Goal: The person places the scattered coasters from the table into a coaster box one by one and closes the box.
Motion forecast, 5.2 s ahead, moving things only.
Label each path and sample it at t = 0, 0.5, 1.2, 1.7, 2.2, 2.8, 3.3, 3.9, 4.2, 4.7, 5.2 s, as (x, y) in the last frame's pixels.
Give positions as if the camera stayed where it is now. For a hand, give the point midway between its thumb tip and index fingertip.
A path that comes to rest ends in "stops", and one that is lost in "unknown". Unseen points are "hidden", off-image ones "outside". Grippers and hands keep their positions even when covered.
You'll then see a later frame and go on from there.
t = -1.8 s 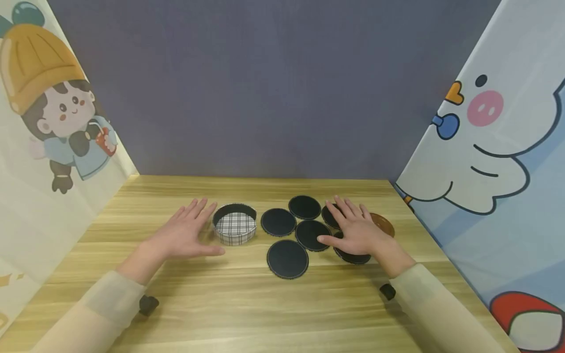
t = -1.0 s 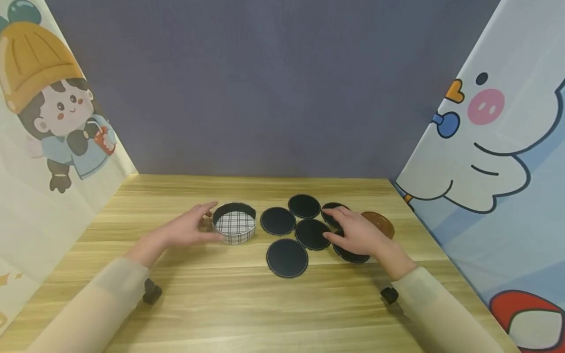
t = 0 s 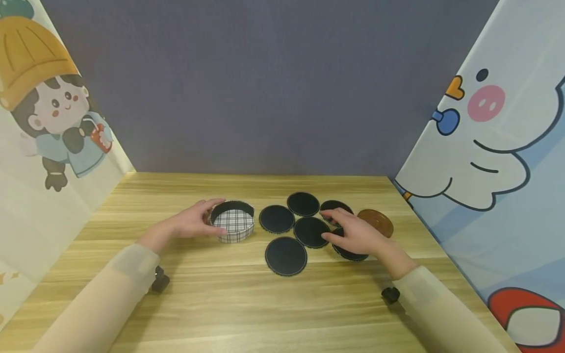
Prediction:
black round coaster: (286, 256) (286, 256) (285, 257) (284, 259) (281, 252) (271, 229) (256, 218) (238, 214) (232, 215) stops
right hand: (324, 226) (298, 249) (286, 264) (282, 265) (280, 257) (268, 233) (254, 220) (237, 217) (232, 216) stops

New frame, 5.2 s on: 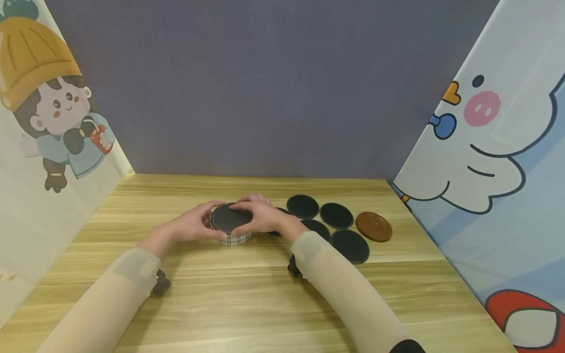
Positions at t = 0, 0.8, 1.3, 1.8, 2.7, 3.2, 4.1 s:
black round coaster: (350, 246) (350, 246) (350, 246) (350, 246) (363, 248) (357, 249) (354, 258)
right hand: (231, 221) (244, 220) (281, 227) (320, 238) (351, 249) (350, 253) (351, 257)

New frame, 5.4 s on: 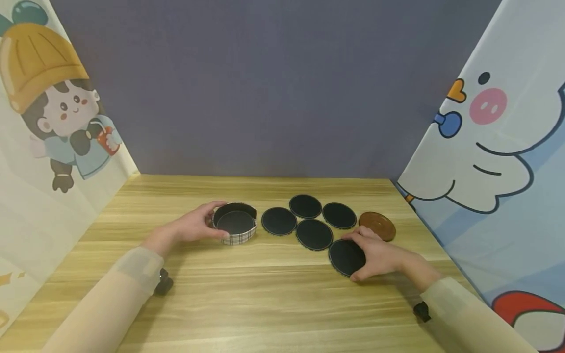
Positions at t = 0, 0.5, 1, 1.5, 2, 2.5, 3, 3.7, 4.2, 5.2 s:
black round coaster: (348, 258) (346, 250) (327, 245) (302, 243) (283, 229) (262, 223) (247, 216) (236, 217) (235, 218) (235, 222)
right hand: (350, 261) (347, 253) (327, 246) (303, 243) (283, 228) (262, 222) (248, 215) (237, 215) stops

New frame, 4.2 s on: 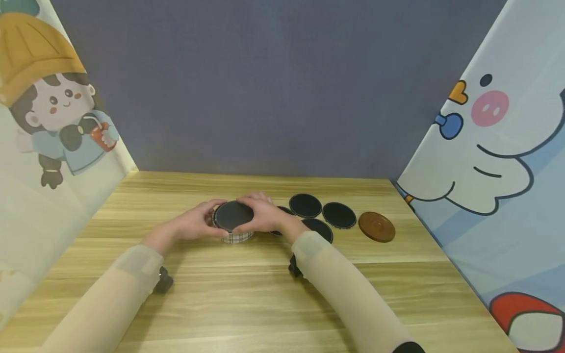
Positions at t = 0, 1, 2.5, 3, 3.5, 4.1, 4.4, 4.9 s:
black round coaster: (319, 230) (319, 230) (323, 237) (325, 240) (319, 250) (306, 260) stops
right hand: (235, 215) (239, 213) (318, 236) (315, 242) (312, 252) (306, 262) (303, 265) (293, 261)

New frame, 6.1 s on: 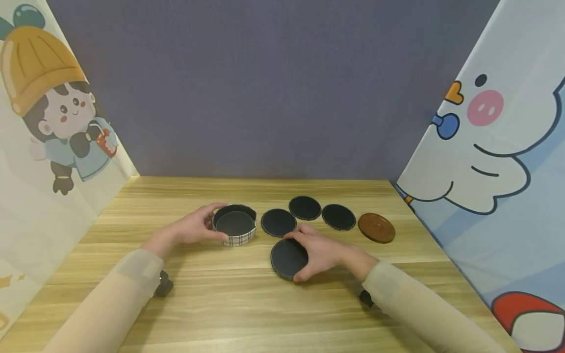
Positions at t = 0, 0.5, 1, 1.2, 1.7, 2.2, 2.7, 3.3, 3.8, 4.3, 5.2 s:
black round coaster: (290, 258) (286, 247) (278, 231) (274, 227) (257, 219) (241, 218) (235, 220) (233, 219) (234, 223) stops
right hand: (291, 260) (287, 247) (279, 231) (274, 227) (259, 219) (243, 217) (236, 218) (234, 218) (235, 218) (251, 213) (280, 222)

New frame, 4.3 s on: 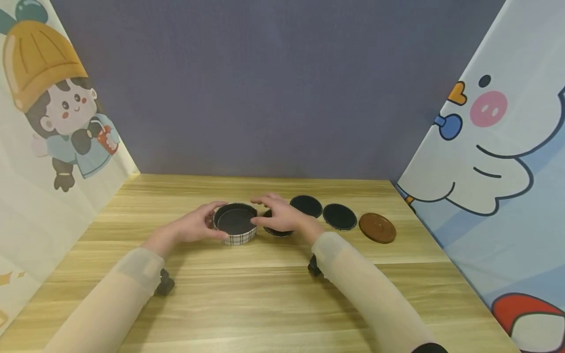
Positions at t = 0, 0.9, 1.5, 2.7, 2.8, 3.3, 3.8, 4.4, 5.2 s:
black round coaster: (277, 227) (283, 222) (285, 235) (293, 258) (292, 258) (291, 259) (293, 258) (286, 241) (264, 225)
right hand: (252, 212) (281, 221) (284, 235) (292, 255) (292, 254) (288, 259) (289, 260) (283, 240) (264, 225)

